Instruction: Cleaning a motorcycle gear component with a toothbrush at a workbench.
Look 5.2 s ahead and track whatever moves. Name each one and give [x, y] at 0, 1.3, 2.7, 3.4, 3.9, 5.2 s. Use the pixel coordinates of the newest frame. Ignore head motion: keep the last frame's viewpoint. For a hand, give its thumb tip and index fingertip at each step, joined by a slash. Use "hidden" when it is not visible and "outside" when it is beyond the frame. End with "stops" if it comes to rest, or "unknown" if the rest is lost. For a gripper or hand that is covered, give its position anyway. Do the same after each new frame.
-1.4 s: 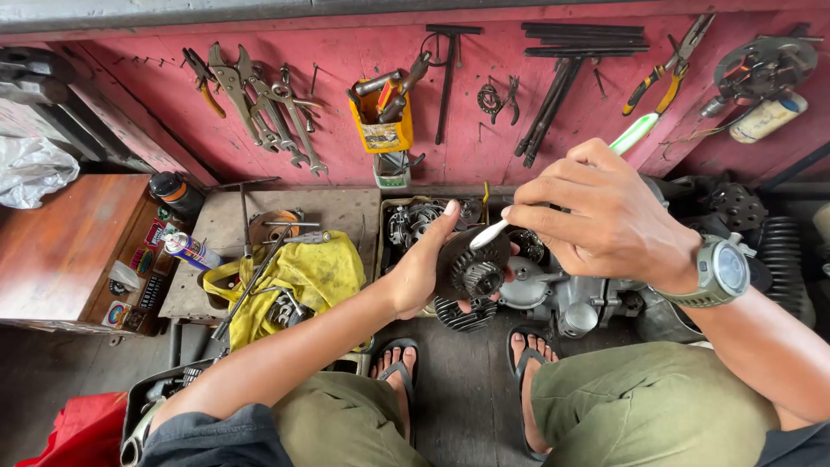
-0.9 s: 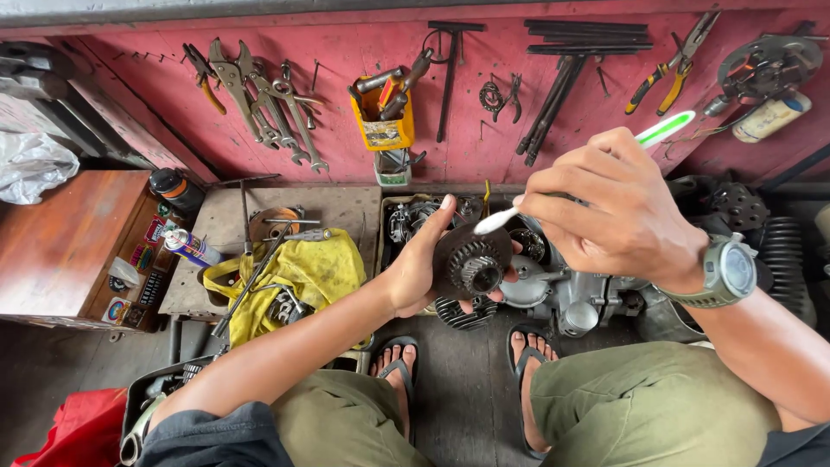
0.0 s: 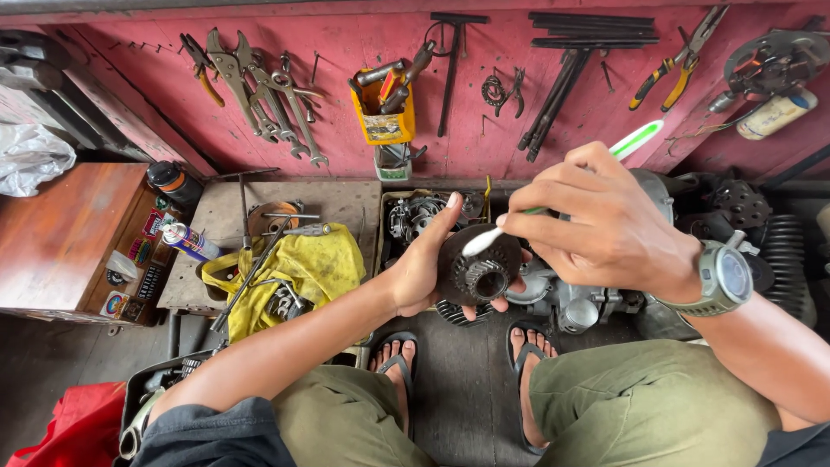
dark metal gear with disc: [479, 266] [480, 268] [481, 270] [480, 270] [480, 271] [456, 215]
white and green toothbrush: [558, 192] [555, 195] [565, 192] [571, 192] [574, 192] [582, 170]
left hand: [456, 197]/[528, 257] [455, 196]/[531, 259] [457, 198]/[532, 262] [455, 198]/[528, 264] [457, 200]/[529, 267] [423, 173]/[477, 181]
right hand: [516, 222]/[503, 225] [517, 225]/[500, 228] [518, 230]/[507, 224] [521, 227]/[509, 225] [520, 222]/[511, 221] [560, 167]/[557, 157]

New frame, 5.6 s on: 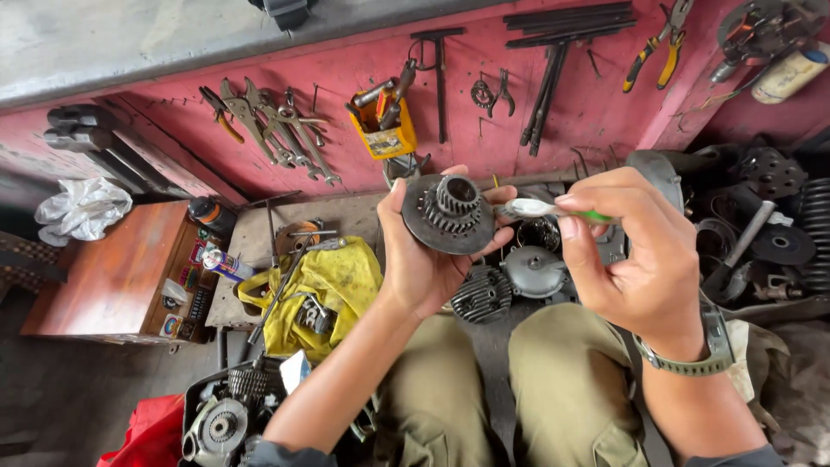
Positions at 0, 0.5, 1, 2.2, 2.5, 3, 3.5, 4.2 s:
dark metal gear with disc: [449, 213] [453, 218] [450, 234] [449, 239] [447, 239] [448, 241] [448, 239] [442, 244]
white and green toothbrush: [590, 214] [557, 229] [558, 236] [548, 252] [552, 248] [561, 245] [548, 253] [534, 275]
left hand: [404, 180]/[466, 172] [405, 207]/[442, 185] [408, 247]/[429, 183] [386, 238]/[421, 189] [383, 238]/[418, 190] [391, 243]/[415, 197] [392, 242]/[414, 198] [401, 266]/[399, 209]
right hand: [572, 212]/[568, 205] [541, 230]/[538, 221] [540, 244]/[538, 235] [511, 265]/[518, 271] [517, 261]/[525, 263] [525, 252]/[533, 255] [512, 262]/[521, 268] [504, 273]/[512, 273]

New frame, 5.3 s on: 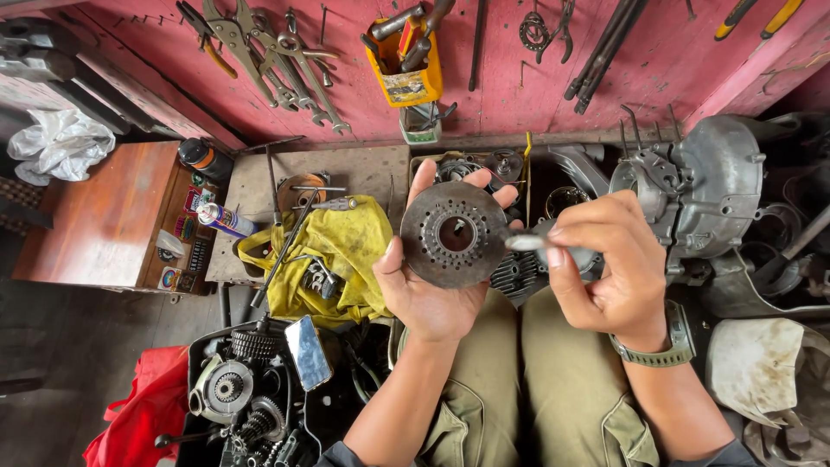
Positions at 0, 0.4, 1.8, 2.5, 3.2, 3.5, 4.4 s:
dark metal gear with disc: [454, 233] [459, 235] [455, 244] [467, 250] [477, 250] [475, 249] [461, 245]
white and green toothbrush: [577, 241] [553, 257] [597, 229] [587, 236] [606, 230] [613, 224] [590, 233]
left hand: [394, 244]/[432, 166] [398, 242]/[431, 164] [393, 256]/[458, 193] [405, 266]/[484, 211] [431, 274]/[473, 201] [428, 270]/[464, 199] [402, 260]/[457, 197]
right hand: [558, 244]/[560, 238] [523, 266]/[510, 268] [562, 235]/[557, 231] [552, 241]/[543, 238] [570, 241]/[567, 234] [575, 230]/[565, 226] [555, 237]/[556, 241]

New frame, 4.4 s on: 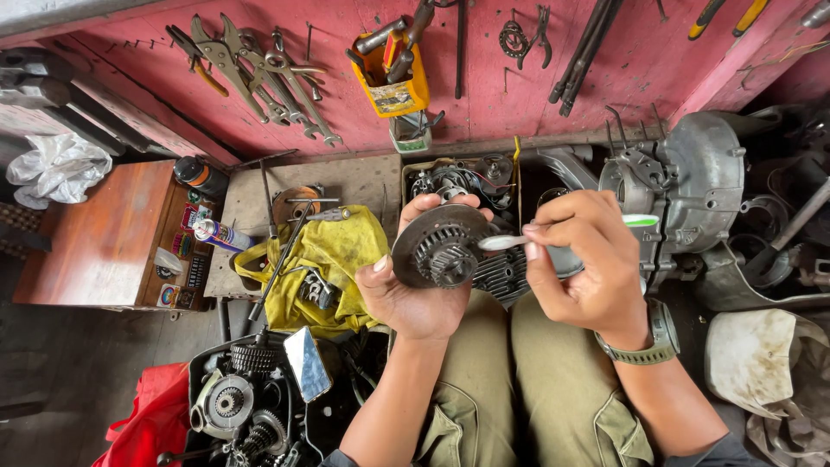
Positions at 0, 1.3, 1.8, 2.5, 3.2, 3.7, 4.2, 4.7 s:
dark metal gear with disc: [442, 249] [461, 251] [452, 248] [466, 252] stops
white and green toothbrush: [567, 232] [555, 226] [589, 215] [586, 216] [564, 227] [584, 213] [583, 213] [575, 219]
left hand: [386, 266]/[437, 203] [419, 264]/[458, 210] [398, 253]/[451, 202] [419, 254]/[467, 215] [422, 251]/[468, 217] [411, 251]/[467, 215] stops
right hand: [534, 237]/[535, 241] [526, 239]/[512, 235] [562, 216]/[557, 210] [554, 219]/[550, 218] [529, 235]/[520, 234] [554, 214]/[537, 214] [549, 215]/[534, 213] [543, 219]/[532, 219]

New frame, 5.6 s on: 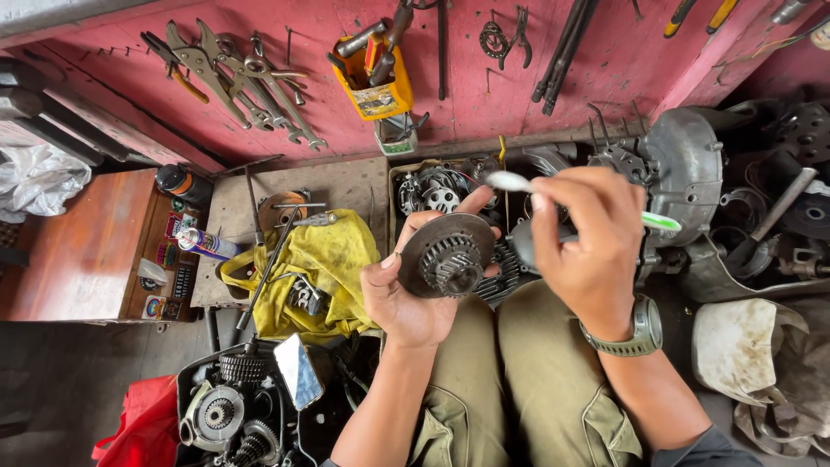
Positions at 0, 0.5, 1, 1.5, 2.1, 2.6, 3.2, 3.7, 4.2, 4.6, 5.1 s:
dark metal gear with disc: [447, 257] [446, 254] [443, 253] [446, 254] [454, 256] [459, 242] [471, 246] [466, 247] [465, 250] [469, 248] [475, 249]
white and green toothbrush: [580, 201] [568, 215] [563, 217] [563, 209] [549, 210] [550, 207] [548, 203] [547, 196] [537, 204] [548, 195] [543, 201]
left hand: [393, 263]/[446, 224] [392, 259]/[444, 221] [389, 256]/[439, 218] [393, 262]/[444, 215] [397, 265]/[454, 209] [404, 243]/[465, 204] [426, 252]/[472, 195] [417, 244]/[473, 198] [431, 248]/[478, 203] [439, 251]/[482, 207] [446, 244]/[489, 209]
right hand: [544, 195]/[530, 182] [537, 216]/[527, 217] [531, 221]/[518, 219] [532, 215]/[524, 215] [522, 213]/[509, 212] [521, 212]/[509, 212] [526, 210]/[511, 209] [531, 202]/[519, 198] [522, 213]/[506, 210] [532, 205]/[516, 202] [522, 213]/[508, 216]

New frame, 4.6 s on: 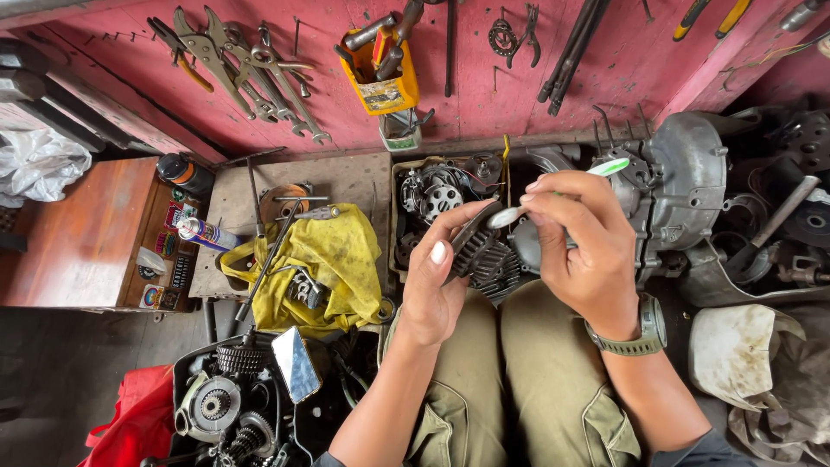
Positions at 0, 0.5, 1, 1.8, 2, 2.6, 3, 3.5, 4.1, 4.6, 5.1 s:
white and green toothbrush: [556, 193] [551, 200] [566, 190] [553, 192] [552, 192] [558, 188] [580, 176] [564, 189] [573, 180] [568, 183] [544, 193]
left hand: [445, 247]/[488, 205] [452, 240]/[495, 207] [458, 237]/[503, 211] [448, 235]/[491, 206] [447, 235]/[490, 207] [455, 242]/[491, 207] [449, 247]/[484, 206] [455, 241]/[480, 203] [465, 241]/[480, 201] [449, 243]/[479, 202] [438, 236]/[479, 203]
right hand: [539, 203]/[524, 200] [530, 211]/[515, 213] [545, 202]/[522, 204] [543, 198]/[540, 195] [537, 202]/[531, 201] [535, 206]/[521, 213] [559, 187]/[546, 191] [536, 212]/[521, 219] [541, 200]/[526, 209] [551, 190]/[538, 191] [529, 205]/[512, 210]

